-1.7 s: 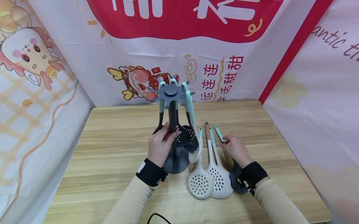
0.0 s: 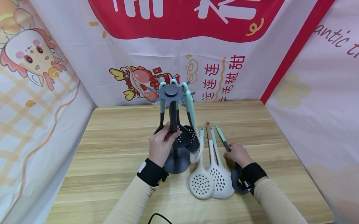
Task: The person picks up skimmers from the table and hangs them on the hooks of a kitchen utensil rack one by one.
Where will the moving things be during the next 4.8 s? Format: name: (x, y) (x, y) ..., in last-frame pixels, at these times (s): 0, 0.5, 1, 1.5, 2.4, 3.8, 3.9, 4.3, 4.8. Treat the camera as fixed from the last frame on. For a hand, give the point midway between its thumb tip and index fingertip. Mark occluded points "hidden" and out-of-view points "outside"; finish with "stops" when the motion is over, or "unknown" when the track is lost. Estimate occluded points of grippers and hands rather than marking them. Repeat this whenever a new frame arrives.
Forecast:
dark gray skimmer with mint handle: (232, 159) (232, 158) (232, 159) (232, 158) (232, 153) (229, 147) (229, 147) (231, 147) (231, 144)
right hand: (225, 150) (224, 154) (224, 153) (225, 150) (225, 145) (221, 138) stops

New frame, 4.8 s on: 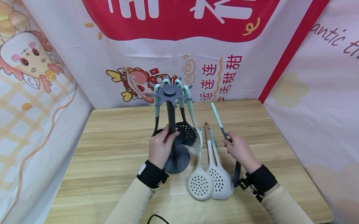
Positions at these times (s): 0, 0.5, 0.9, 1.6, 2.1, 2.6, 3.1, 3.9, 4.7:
dark gray skimmer with mint handle: (229, 144) (228, 143) (227, 141) (223, 136) (219, 133) (213, 132) (211, 132) (209, 133) (206, 135)
right hand: (221, 137) (220, 136) (221, 135) (218, 133) (213, 132) (208, 132) (205, 133) (202, 135) (200, 136)

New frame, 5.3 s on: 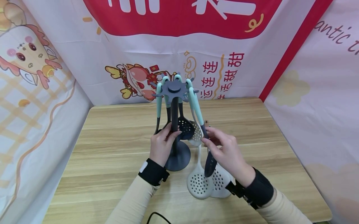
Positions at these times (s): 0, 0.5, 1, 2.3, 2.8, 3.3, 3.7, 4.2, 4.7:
dark gray skimmer with mint handle: (205, 133) (203, 133) (202, 131) (200, 123) (196, 124) stops
right hand: (199, 135) (197, 134) (197, 132) (195, 124) (192, 126) (190, 127) (189, 127) (203, 120) (211, 136)

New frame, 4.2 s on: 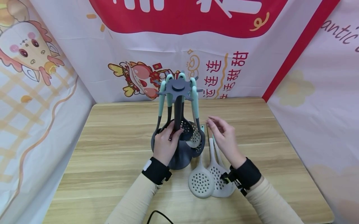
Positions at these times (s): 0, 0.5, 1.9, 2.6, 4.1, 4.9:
white skimmer with wooden handle: (213, 158) (213, 158) (217, 153) (224, 146) (226, 135) (221, 133)
right hand: (206, 120) (213, 136) (211, 143) (216, 136) (216, 128) (215, 129)

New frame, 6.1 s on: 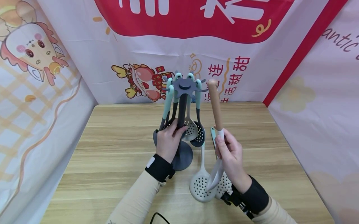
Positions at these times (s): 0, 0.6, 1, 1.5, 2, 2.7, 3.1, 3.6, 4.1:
white skimmer with wooden handle: (220, 136) (220, 137) (219, 137) (216, 137) (215, 137) (210, 134) (207, 132) (208, 129) (208, 127)
right hand: (213, 131) (212, 132) (211, 133) (209, 133) (207, 133) (203, 132) (199, 133) (200, 132) (201, 128)

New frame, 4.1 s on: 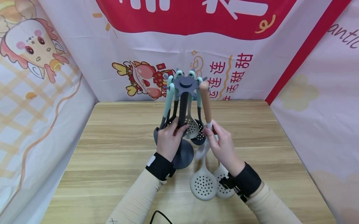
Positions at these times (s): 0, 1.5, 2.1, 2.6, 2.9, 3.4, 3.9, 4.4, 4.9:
right hand: (202, 127) (198, 127) (201, 131) (202, 135) (205, 135) (210, 137) (215, 140) (218, 143) (216, 147)

